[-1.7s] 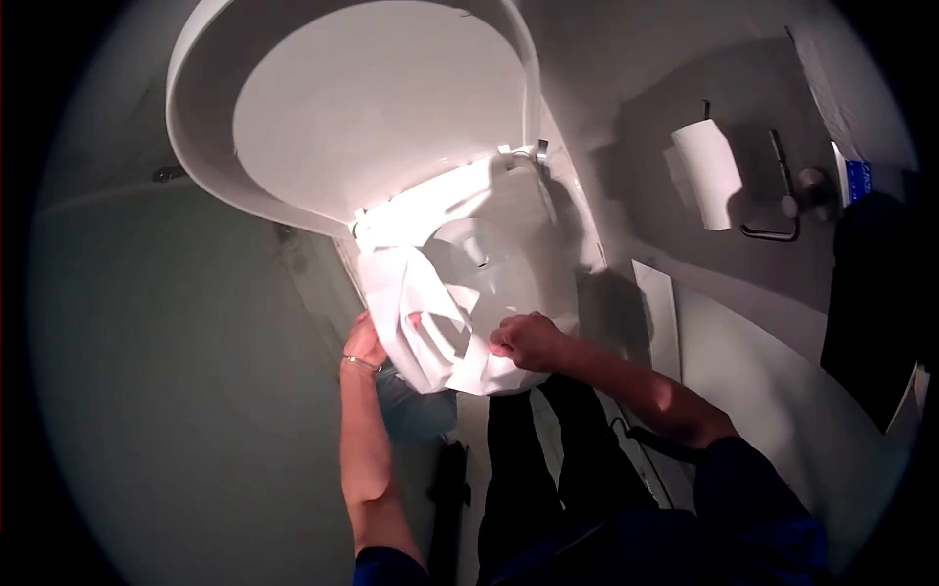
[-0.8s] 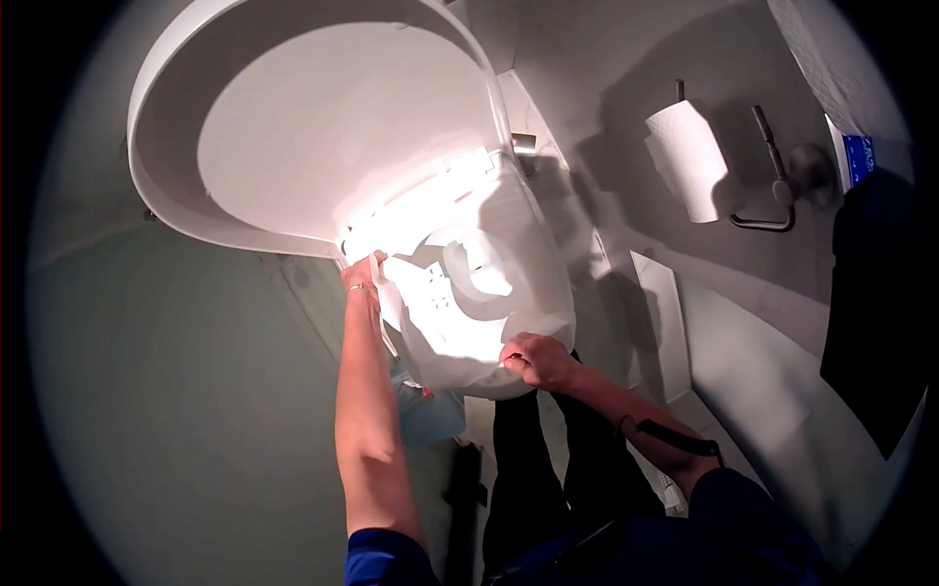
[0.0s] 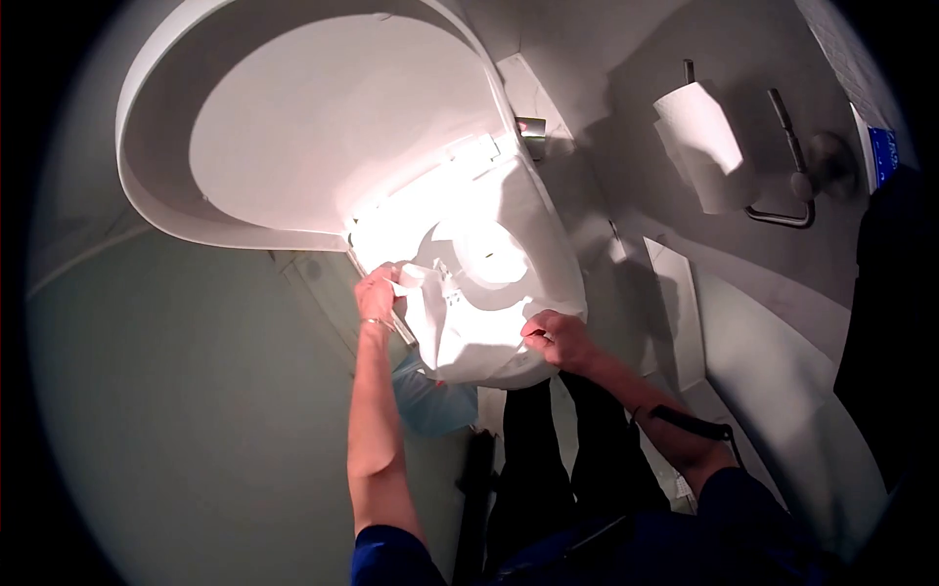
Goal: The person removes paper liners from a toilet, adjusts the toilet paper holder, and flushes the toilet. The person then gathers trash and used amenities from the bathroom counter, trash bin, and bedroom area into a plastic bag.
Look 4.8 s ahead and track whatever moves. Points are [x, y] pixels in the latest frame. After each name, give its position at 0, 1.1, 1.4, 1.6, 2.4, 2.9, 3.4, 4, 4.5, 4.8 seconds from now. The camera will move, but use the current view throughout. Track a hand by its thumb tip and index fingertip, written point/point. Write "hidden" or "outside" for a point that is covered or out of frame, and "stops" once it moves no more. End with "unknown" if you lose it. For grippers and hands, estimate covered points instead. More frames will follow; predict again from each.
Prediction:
white paper seat liner: [462, 331] [510, 386] [521, 381] [519, 385] [512, 390] [507, 393] [508, 402] [520, 391] [513, 393] [512, 391]
left hand: [394, 273]/[400, 273] [446, 393]/[438, 385] [470, 364]/[450, 361] [478, 376]/[471, 378] [473, 366]/[482, 369] [473, 374]/[464, 372] [470, 375]/[468, 377] stops
right hand: [532, 340]/[529, 334] [585, 348]/[586, 340] [569, 327]/[582, 315] [569, 345]/[579, 335] [562, 332]/[564, 338] [547, 356]/[549, 357] [539, 402]/[550, 405] [562, 344]/[573, 336] [565, 340]/[572, 339] [567, 332]/[575, 329]

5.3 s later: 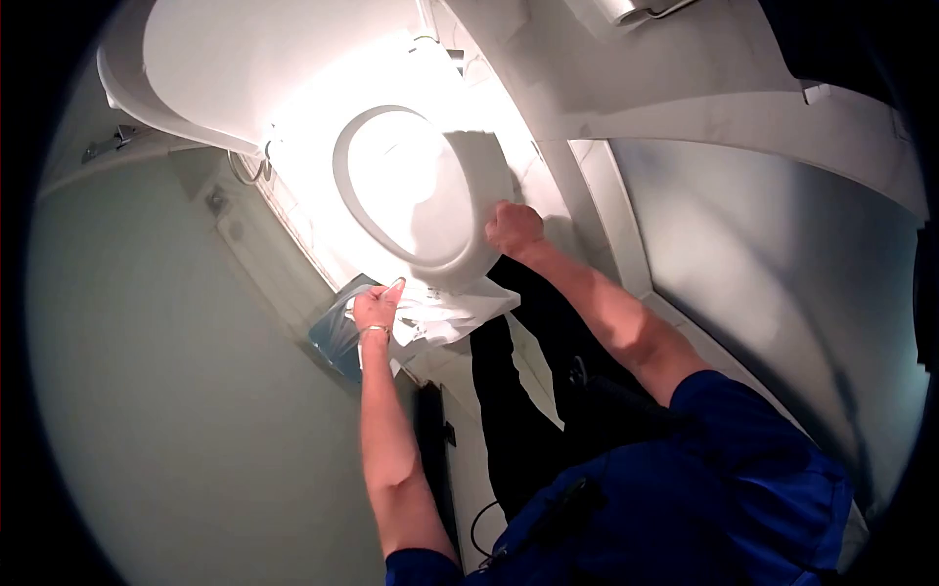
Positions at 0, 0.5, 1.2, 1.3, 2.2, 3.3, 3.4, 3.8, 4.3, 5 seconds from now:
white paper seat liner: [443, 312] [443, 304] [445, 318] [445, 318] [438, 335] [343, 335] [333, 329] [325, 344] [346, 354] [363, 327]
white toilet seat: [399, 179] [403, 182] [404, 187] [403, 186] [407, 189] [412, 177] [415, 178] [399, 193] [311, 14] [265, 21]
left hand: [398, 287]/[391, 294] [394, 286]/[397, 295] [388, 301]/[392, 304] [388, 305]/[393, 308] [394, 307]/[391, 306] [380, 311]/[377, 313] [357, 318]/[355, 320] [333, 403]/[330, 397] [339, 386]/[337, 385] [378, 369]/[369, 353]
right hand: [494, 223]/[501, 221] [526, 241]/[529, 246] [496, 229]/[500, 227] [496, 227]/[500, 227] [492, 231]/[502, 242] [483, 237]/[493, 243] [485, 237]/[494, 242] [520, 211]/[499, 229] unknown

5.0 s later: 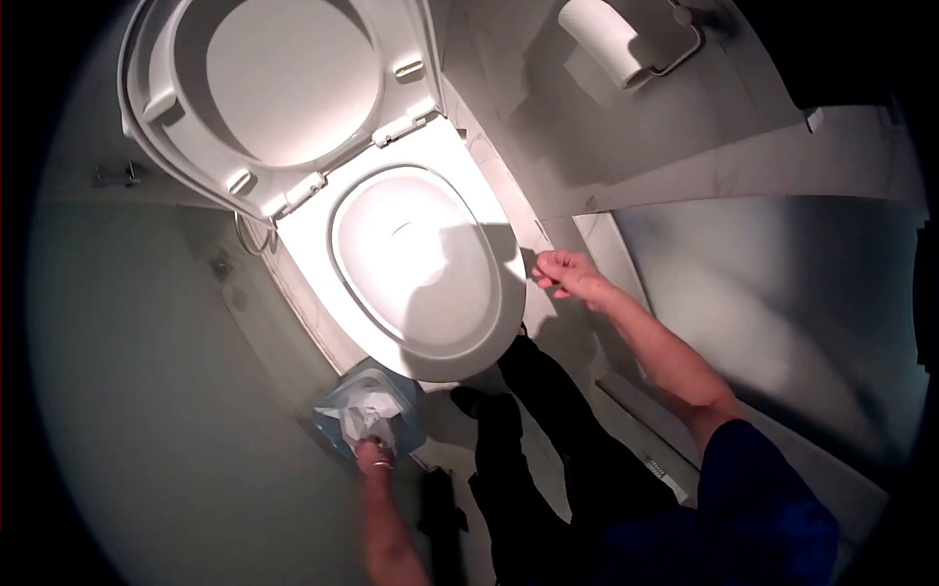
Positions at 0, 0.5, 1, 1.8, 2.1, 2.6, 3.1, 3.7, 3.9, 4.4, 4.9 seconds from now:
white paper seat liner: [368, 413] [362, 416] hidden hidden hidden hidden [347, 400] stops
white toilet lid: [279, 70] [279, 50] [398, 259] [408, 243] [414, 250] stops
metal toilet paper holder cover: hidden [456, 132] [456, 132] [456, 132] [456, 132] [469, 143] [548, 113] outside outside outside [390, 82]
small toilet paper roll: [606, 41] [606, 41] [606, 41] [606, 41] [606, 41] [606, 41] [606, 41] [606, 41] [606, 41] [602, 10] outside
left hand: [385, 456]/[375, 439] [377, 449]/[361, 439] [375, 454]/[368, 456] [363, 193]/[354, 167] [367, 190]/[356, 165] [368, 185]/[357, 159] [360, 195]/[352, 165] [475, 190]/[470, 154] [450, 159]/[453, 134] [387, 170]/[384, 156] [370, 240]/[366, 230]
right hand: [540, 261]/[537, 263] outside [543, 272]/[519, 250] [507, 201]/[499, 196] [465, 186]/[459, 180] [470, 191]/[466, 191] [580, 199]/[580, 188] [615, 134]/[604, 122] [633, 114]/[616, 109] [644, 29]/[606, 33] outside/[599, 7]

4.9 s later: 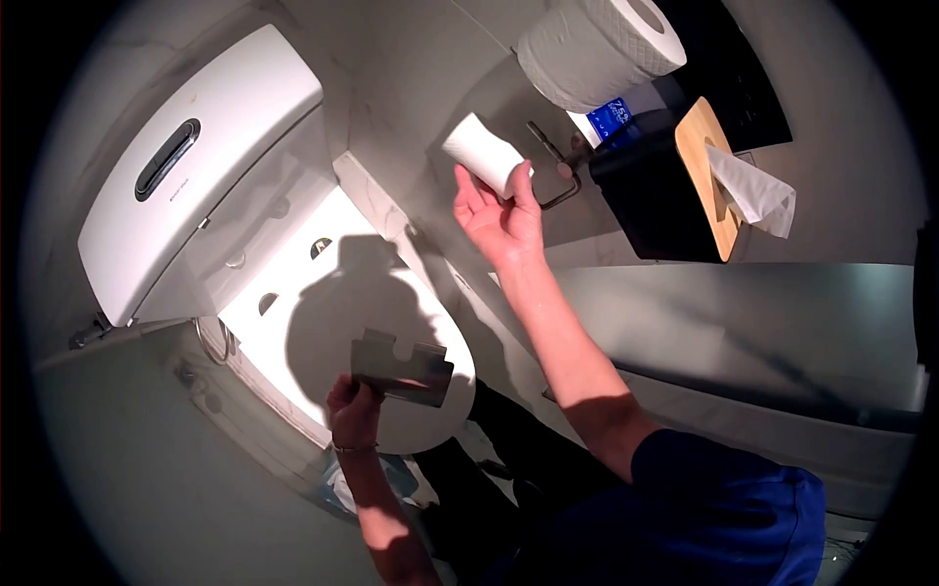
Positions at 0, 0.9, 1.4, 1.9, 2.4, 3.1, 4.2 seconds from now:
metal toilet paper holder cover: [401, 368] [391, 382] [385, 367] [439, 192] [473, 130] [456, 215] [661, 513]
small toilet paper roll: [486, 154] [357, 257] [377, 307] [400, 356] stops
metal toilet paper holder arm: [560, 198] [560, 198] [560, 198] [560, 198] [551, 201] [601, 269] [765, 466]
left hand: [362, 382]/[358, 376] [359, 391]/[351, 378] [355, 386]/[349, 375] [385, 205]/[392, 199] [420, 129]/[432, 124] [403, 222]/[413, 212] [544, 516]/[550, 501]
right hand: [531, 164]/[494, 160] [379, 231]/[374, 256] [402, 353]/[400, 361] [555, 265]/[554, 252] [558, 199]/[557, 192] [611, 267]/[603, 260] [743, 464]/[736, 449]

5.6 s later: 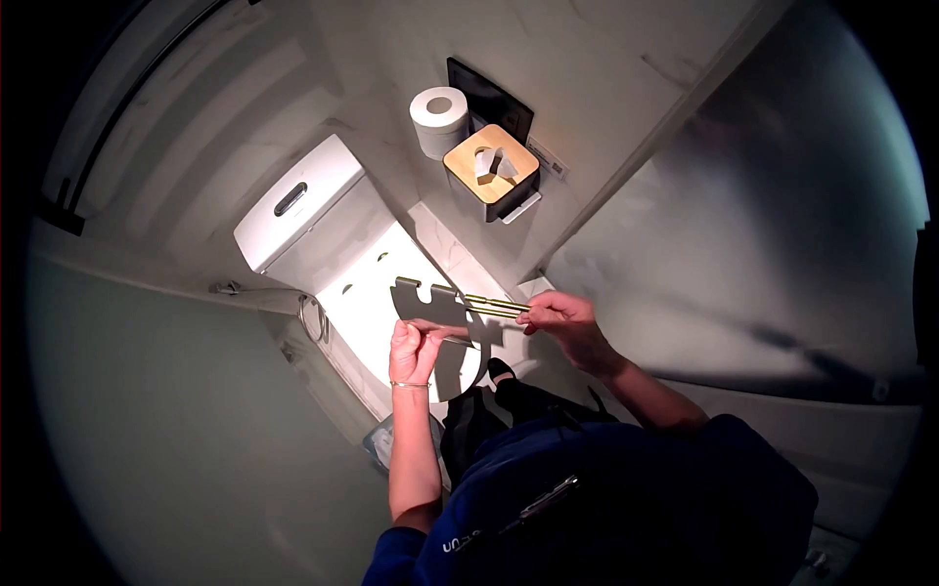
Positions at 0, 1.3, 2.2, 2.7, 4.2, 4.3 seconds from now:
metal toilet paper holder cover: [431, 312] [440, 221] [431, 206] [433, 208] [420, 214] [418, 210]
metal toilet paper holder arm: [514, 309] [500, 233] [495, 227] [502, 224] [497, 227] [490, 219]
left hand: [410, 326]/[417, 325] [451, 219]/[451, 216] [450, 198]/[449, 197] [446, 201]/[442, 204] [431, 184]/[436, 183] [430, 178]/[432, 182]
right hand: [534, 312]/[526, 318] [504, 231]/[501, 229] [500, 213]/[498, 213] [504, 213]/[505, 210] [499, 215]/[497, 214] [490, 209]/[490, 207]

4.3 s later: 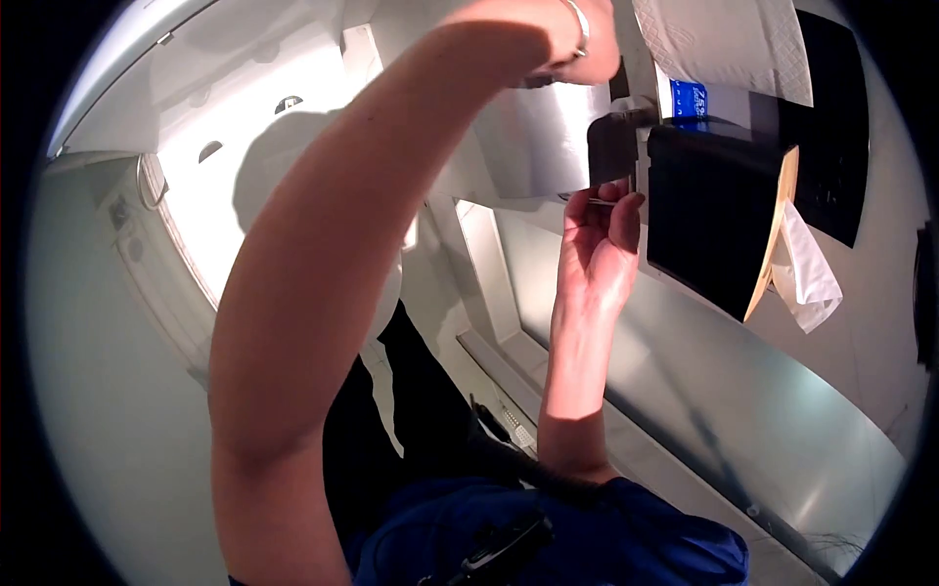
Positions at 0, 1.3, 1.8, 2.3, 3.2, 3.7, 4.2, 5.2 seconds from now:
metal toilet paper holder cover: [558, 139] [543, 151] [562, 133] [566, 135] [557, 130] [577, 111] stops
metal toilet paper holder arm: [602, 202] [586, 212] [605, 187] [604, 190] [563, 188] hidden hidden hidden
full toilet paper roll: [722, 44] [722, 44] [722, 44] [722, 44] [722, 44] [788, 43] [814, 415] [521, 544]
left hand: [595, 61]/[568, 60] [576, 71]/[552, 63] [573, 90]/[582, 75] [572, 86]/[558, 82] [511, 116]/[529, 70] unknown
right hand: [631, 201]/[625, 191] [627, 200]/[607, 196] [618, 192]/[611, 178] [612, 195]/[604, 173] [588, 183]/[587, 162] [557, 296]/[544, 279] [540, 435]/[520, 433] [549, 544]/[541, 524]

